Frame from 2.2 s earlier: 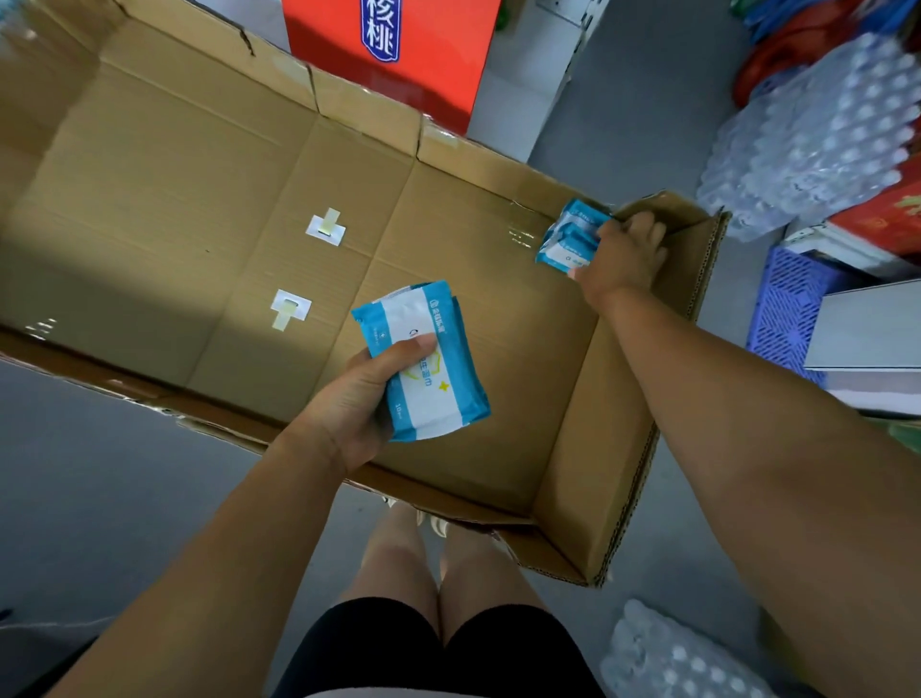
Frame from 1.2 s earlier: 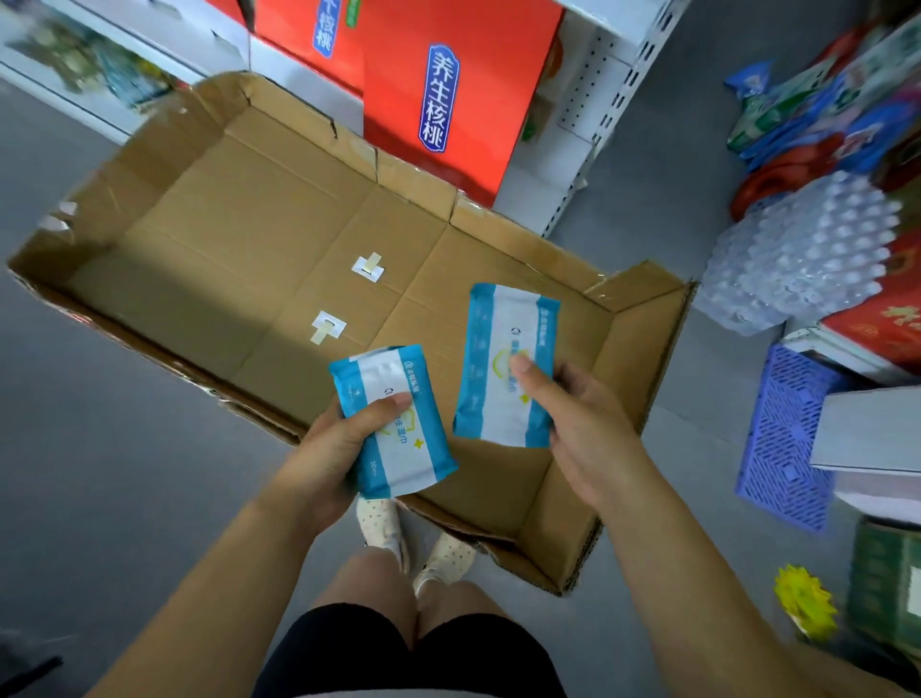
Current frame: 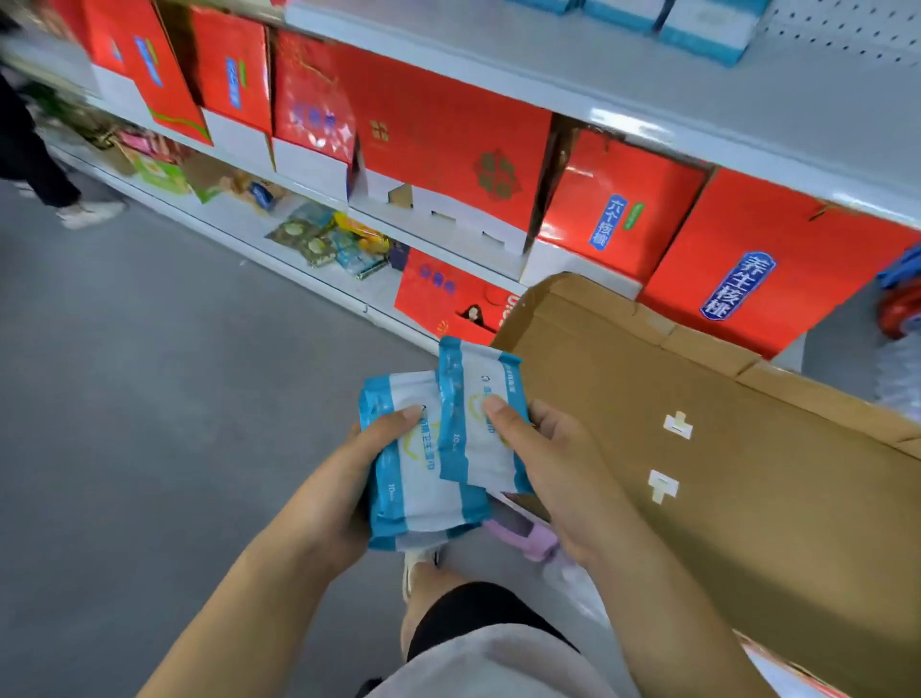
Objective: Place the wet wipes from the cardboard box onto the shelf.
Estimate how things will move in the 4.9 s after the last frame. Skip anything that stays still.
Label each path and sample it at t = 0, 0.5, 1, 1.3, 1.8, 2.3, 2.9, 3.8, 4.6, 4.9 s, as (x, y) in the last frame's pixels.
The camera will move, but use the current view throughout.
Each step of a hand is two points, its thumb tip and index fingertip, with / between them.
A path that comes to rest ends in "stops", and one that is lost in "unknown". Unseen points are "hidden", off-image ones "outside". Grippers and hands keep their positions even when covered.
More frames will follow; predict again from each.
stack of teal wet wipe packs: (417, 463) (310, 230) (335, 52) outside outside outside outside outside (568, 2) (566, 5)
teal wet wipe pack: (484, 414) (367, 203) (409, 59) (469, 7) outside outside hidden hidden hidden hidden
left hand: (420, 416)/(433, 412) (312, 197)/(342, 213) (341, 27)/(363, 48) outside outside outside outside outside outside/(587, 3) outside/(581, 5)
right hand: (487, 402)/(475, 413) (366, 181)/(361, 194) (407, 38)/(414, 61) outside/(479, 8) outside outside outside outside (711, 18)/outside outside

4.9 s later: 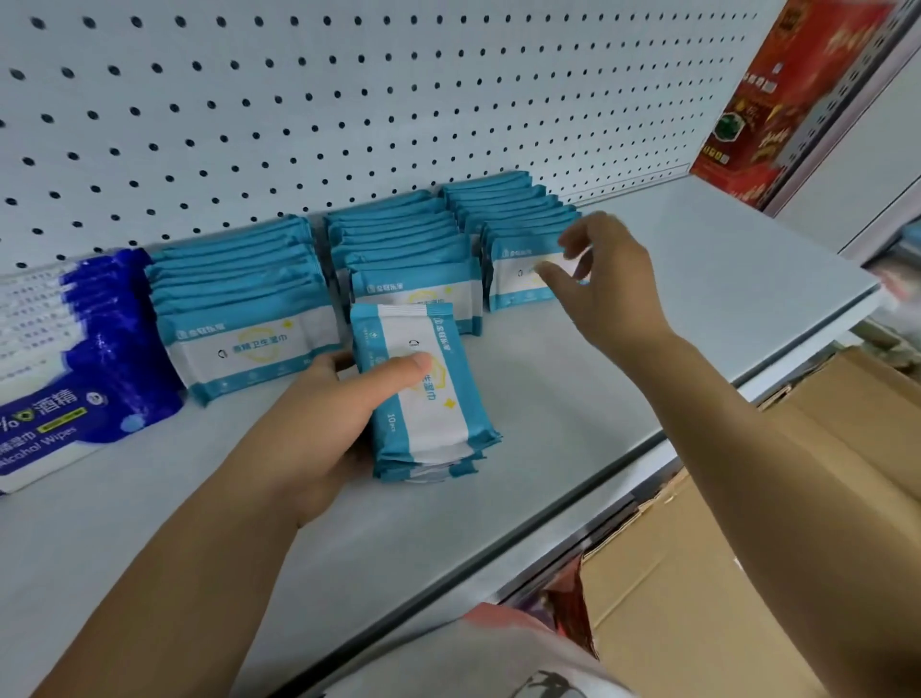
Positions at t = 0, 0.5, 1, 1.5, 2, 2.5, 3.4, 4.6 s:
stack of teal wet wipe packs: (423, 389) (416, 403) (425, 389) (423, 391) (332, 446) (173, 494) (333, 407) (412, 411)
teal wet wipe pack: hidden (457, 367) (546, 271) (544, 279) stops
teal wet wipe pack: hidden hidden hidden hidden (363, 404) (261, 358) (249, 346) (249, 346)
teal wet wipe pack: hidden hidden hidden hidden hidden hidden (393, 362) (424, 292)
left hand: (432, 363)/(406, 351) (407, 338)/(406, 348) (411, 356)/(409, 358) (399, 366)/(411, 367) (316, 409)/(317, 395) (143, 489)/(147, 466) (331, 375)/(331, 354) (402, 370)/(398, 357)
right hand: (540, 265)/(563, 251) (461, 350)/(475, 364) (576, 262)/(577, 249) (525, 270)/(542, 272) (366, 399)/(384, 384) (278, 352)/(275, 324) (405, 346)/(415, 344) (444, 384)/(457, 384)

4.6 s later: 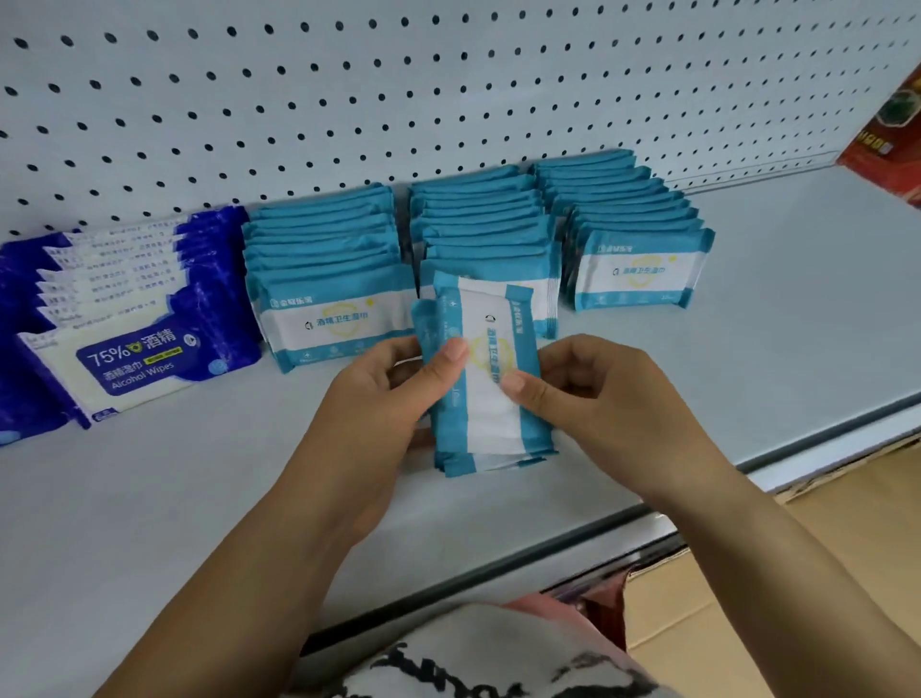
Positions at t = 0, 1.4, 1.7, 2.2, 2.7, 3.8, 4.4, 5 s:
stack of teal wet wipe packs: (468, 396) (471, 360) (477, 354) (454, 346) (390, 349) (349, 310) (330, 295) (330, 295)
teal wet wipe pack: (489, 367) (483, 268) (483, 268) (483, 268) (483, 268) (460, 289) (481, 287) (529, 280)
teal wet wipe pack: hidden (536, 332) (619, 279) (621, 277) (621, 277) (621, 277) (621, 277) (647, 285)
left hand: (462, 353)/(462, 338) (494, 359)/(479, 321) (480, 354)/(469, 321) (457, 348)/(428, 310) (395, 361)/(353, 315) (384, 336)/(352, 206) (372, 331)/(359, 210) (550, 306)/(539, 182)
right hand: (505, 374)/(519, 376) (555, 328)/(568, 330) (645, 278)/(655, 261) (599, 287)/(617, 257) (439, 351)/(443, 318) (419, 340)/(416, 206) (467, 315)/(456, 214) (617, 332)/(661, 200)

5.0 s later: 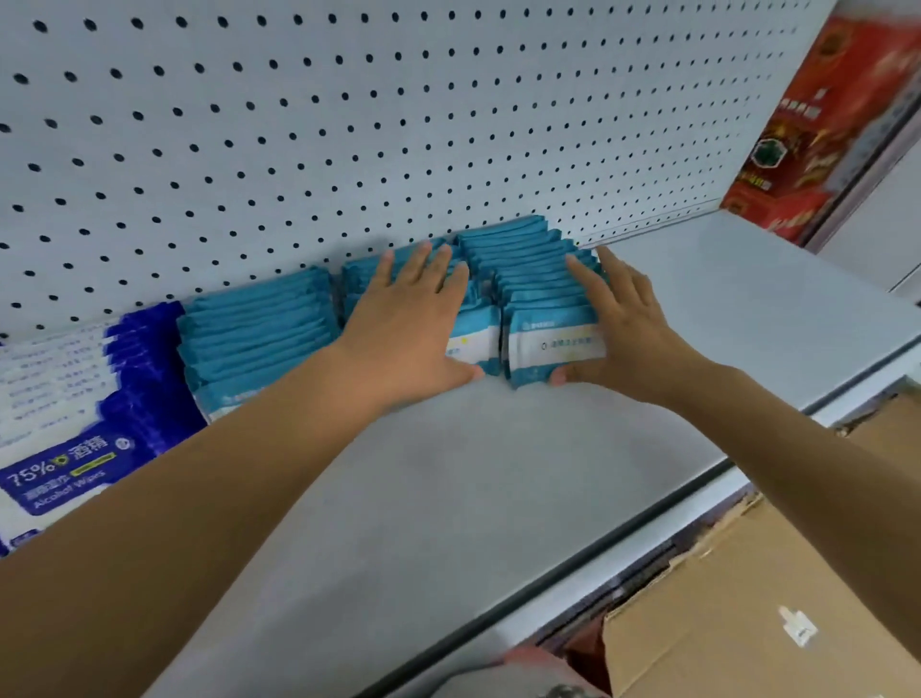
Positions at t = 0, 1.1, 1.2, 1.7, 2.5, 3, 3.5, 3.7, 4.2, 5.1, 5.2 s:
stack of teal wet wipe packs: (259, 391) (259, 391) (259, 391) (259, 391) (259, 391) (259, 391) (287, 416) (290, 401) (287, 406) (353, 372) (353, 372)
teal wet wipe pack: (561, 343) (554, 339) (548, 341) (540, 348) (537, 352) (534, 348) (566, 335) stops
left hand: (486, 364)/(462, 254) (551, 353)/(514, 249) (544, 357)/(508, 253) (537, 360)/(498, 255) (463, 378)/(429, 258) (450, 383)/(419, 265) (329, 424)/(294, 267) (314, 427)/(266, 288) (257, 421)/(184, 288) outside outside
right hand: (552, 380)/(570, 260) (576, 199)/(517, 240) (565, 203)/(508, 243) (559, 216)/(537, 236) (525, 375)/(523, 268) (514, 377)/(511, 278) (366, 400)/(366, 288) (311, 418)/(292, 298) (273, 429)/(249, 305) (97, 471)/(66, 329) (24, 504)/(5, 341)

